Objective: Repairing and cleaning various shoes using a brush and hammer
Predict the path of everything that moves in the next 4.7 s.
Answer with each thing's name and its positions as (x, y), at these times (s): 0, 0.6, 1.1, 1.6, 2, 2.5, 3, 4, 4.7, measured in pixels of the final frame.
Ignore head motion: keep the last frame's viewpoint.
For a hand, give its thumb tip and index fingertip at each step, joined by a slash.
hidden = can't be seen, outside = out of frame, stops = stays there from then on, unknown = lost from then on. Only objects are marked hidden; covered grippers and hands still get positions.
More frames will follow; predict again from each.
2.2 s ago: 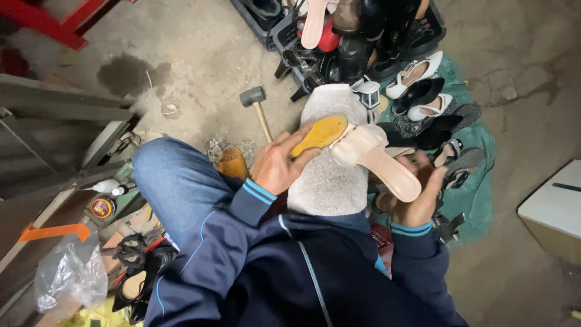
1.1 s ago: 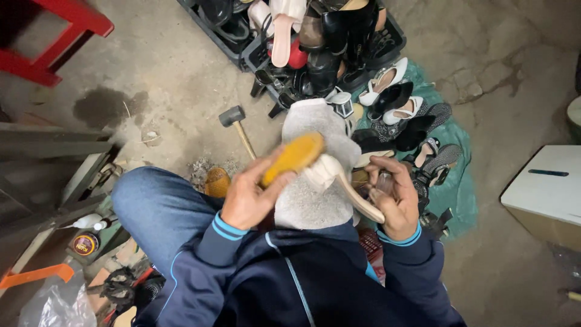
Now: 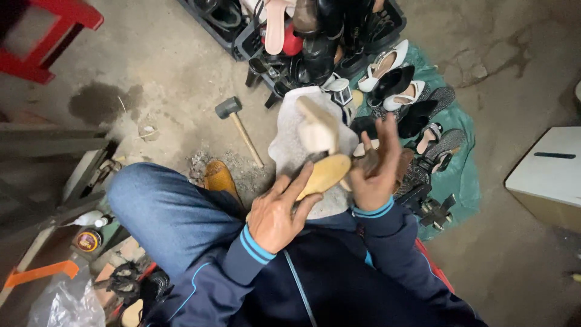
yellow wooden shoe brush: (324, 175) (299, 152) (307, 147) (311, 165) (240, 177) (218, 146) (258, 143) (263, 131) (263, 131)
beige ruffled heeled sandal: (322, 136) (325, 151) (325, 155) (310, 141) (310, 168) (345, 167) (349, 156) (401, 186) (356, 144)
rubber mallet with wooden handle: (233, 115) (233, 115) (233, 115) (233, 115) (233, 115) (233, 115) (233, 115) (230, 104) (240, 96)
left hand: (319, 197)/(312, 165) (298, 178)/(293, 151) (301, 169)/(297, 139) (308, 188)/(302, 164) (253, 198)/(230, 173) (222, 159)/(225, 160) (262, 158)/(262, 160) (247, 126)/(235, 124) (255, 135)/(254, 122)
right hand: (350, 164)/(392, 124) (335, 177)/(349, 162) (340, 179)/(350, 171) (333, 185)/(345, 174) (334, 201)/(345, 179) (388, 175)/(376, 156) (380, 151)/(351, 158) (401, 185)/(387, 193) (398, 160)/(357, 165)

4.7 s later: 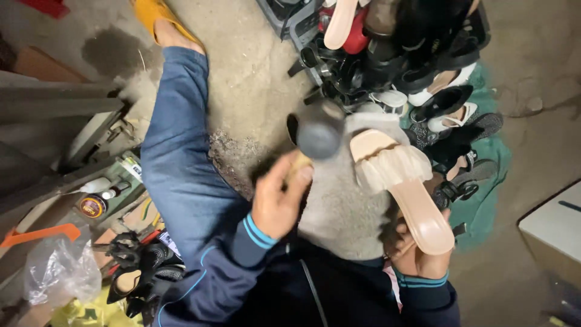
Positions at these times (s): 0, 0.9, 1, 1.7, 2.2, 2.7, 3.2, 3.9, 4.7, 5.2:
beige ruffled heeled sandal: (404, 186) (403, 205) (404, 203) (405, 210) (399, 206) (393, 200) (378, 174) (373, 183) (335, 160) (346, 166)
rubber mallet with wooden handle: (314, 145) (344, 189) (338, 182) (358, 196) (385, 187) (349, 179) (326, 191) (355, 199) (387, 241) (354, 224)
left hand: (306, 170)/(306, 150) (337, 196)/(336, 163) (334, 194)/(334, 162) (340, 194)/(340, 171) (364, 181)/(359, 160) (334, 181)/(333, 160) (313, 202)/(319, 198) (327, 200)/(337, 194) (359, 235)/(366, 219) (334, 235)/(330, 226)
right hand: (448, 216)/(402, 211) (401, 246)/(442, 213) (403, 245)/(436, 211) (404, 242)/(431, 210) (400, 238)/(425, 202) (398, 233)/(423, 201) (371, 208)/(404, 179) (363, 208)/(385, 183) (351, 193)/(373, 164) (353, 204)/(363, 175)

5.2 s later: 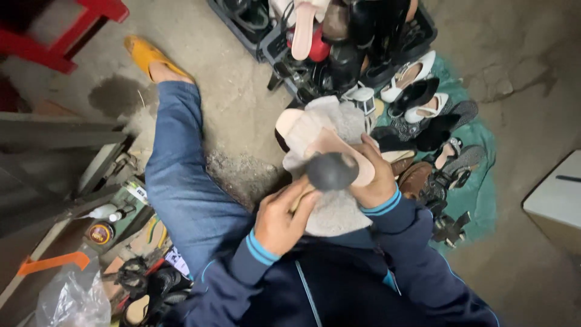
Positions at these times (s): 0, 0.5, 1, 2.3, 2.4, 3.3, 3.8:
beige ruffled heeled sandal: (324, 145) (328, 140) (331, 133) hidden hidden hidden hidden
rubber mallet with wooden handle: (327, 176) (325, 183) (302, 166) (253, 132) (254, 122) (243, 149) (243, 149)
left hand: (316, 198)/(312, 191) (314, 199)/(314, 197) (291, 190)/(292, 182) (262, 147)/(256, 142) (264, 154)/(257, 136) (211, 185)/(208, 167) (169, 310)/(160, 311)
right hand: (336, 178)/(342, 152) (344, 170)/(347, 151) (340, 162)/(355, 138) unknown

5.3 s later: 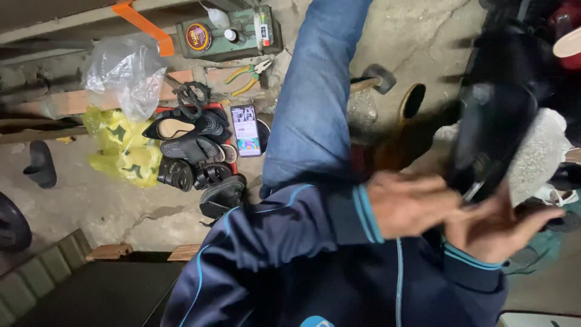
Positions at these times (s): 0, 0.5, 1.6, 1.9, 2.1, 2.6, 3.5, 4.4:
glossy black high-heeled pump: (490, 123) (540, 165) (524, 168) (526, 169) (526, 170) (527, 170) (524, 171) (522, 177)
left hand: (449, 208)/(456, 210) (428, 156)/(421, 154) (226, 127)/(210, 116) (236, 135)/(219, 130) (238, 132)/(220, 128) (231, 131)/(216, 129) (450, 85)/(447, 63) (396, 142)/(409, 134)
right hand: (556, 215)/(514, 136) (569, 196)/(573, 182) (558, 196)/(542, 193) (560, 201)/(547, 209) (559, 199)/(544, 201) (557, 199)/(539, 196) (557, 201)/(565, 187) (574, 184)/(573, 169)

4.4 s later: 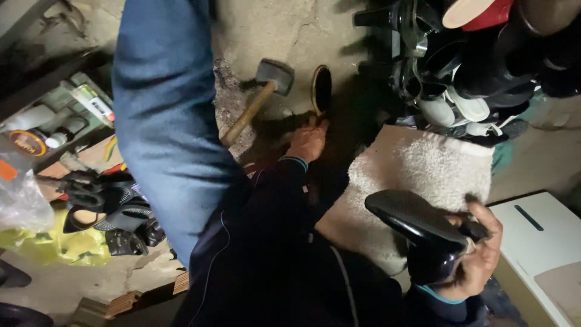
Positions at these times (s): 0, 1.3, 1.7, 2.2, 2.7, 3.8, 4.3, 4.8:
yellow wooden shoe brush: (320, 93) (347, 245) (463, 303) (459, 325) (458, 306) outside (467, 292) (455, 277)
glossy black high-heeled pump: (425, 232) (442, 266) (463, 290) (438, 219) (443, 269) (438, 213) (441, 263) (435, 285)
left hand: (322, 138)/(334, 121) (339, 256)/(346, 220) (432, 295)/(446, 272) (423, 312)/(454, 304) (422, 295)/(452, 282) outside (428, 273)/(455, 261) (426, 272)/(438, 231)
right hand: (470, 249)/(475, 206) (456, 299)/(473, 284) (515, 325)/(467, 296) (492, 273)/(463, 257) (506, 287)/(464, 284) (483, 250)/(448, 259) (498, 295)/(453, 268) (501, 307)/(450, 301)

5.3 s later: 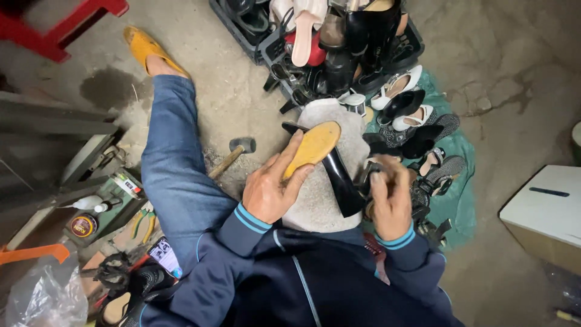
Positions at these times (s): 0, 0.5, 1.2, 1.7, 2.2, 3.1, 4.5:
yellow wooden shoe brush: (313, 148) (361, 205) (332, 146) (320, 146) (312, 133) (334, 164) (327, 169)
glossy black high-heeled pump: (336, 174) (328, 147) (354, 177) (364, 169) (380, 161) (365, 162) (336, 192)
left hand: (311, 169)/(302, 131) (349, 227)/(353, 188) (326, 167)/(322, 130) (316, 167)/(310, 133) (313, 156)/(299, 127) (334, 185)/(324, 147) (330, 194)/(318, 151)
right hand: (377, 175)/(384, 156) (349, 183)/(349, 174) (354, 213)/(368, 186) (354, 194)/(374, 173) (431, 175)/(375, 196) (411, 177)/(357, 185) (381, 171)/(318, 179)

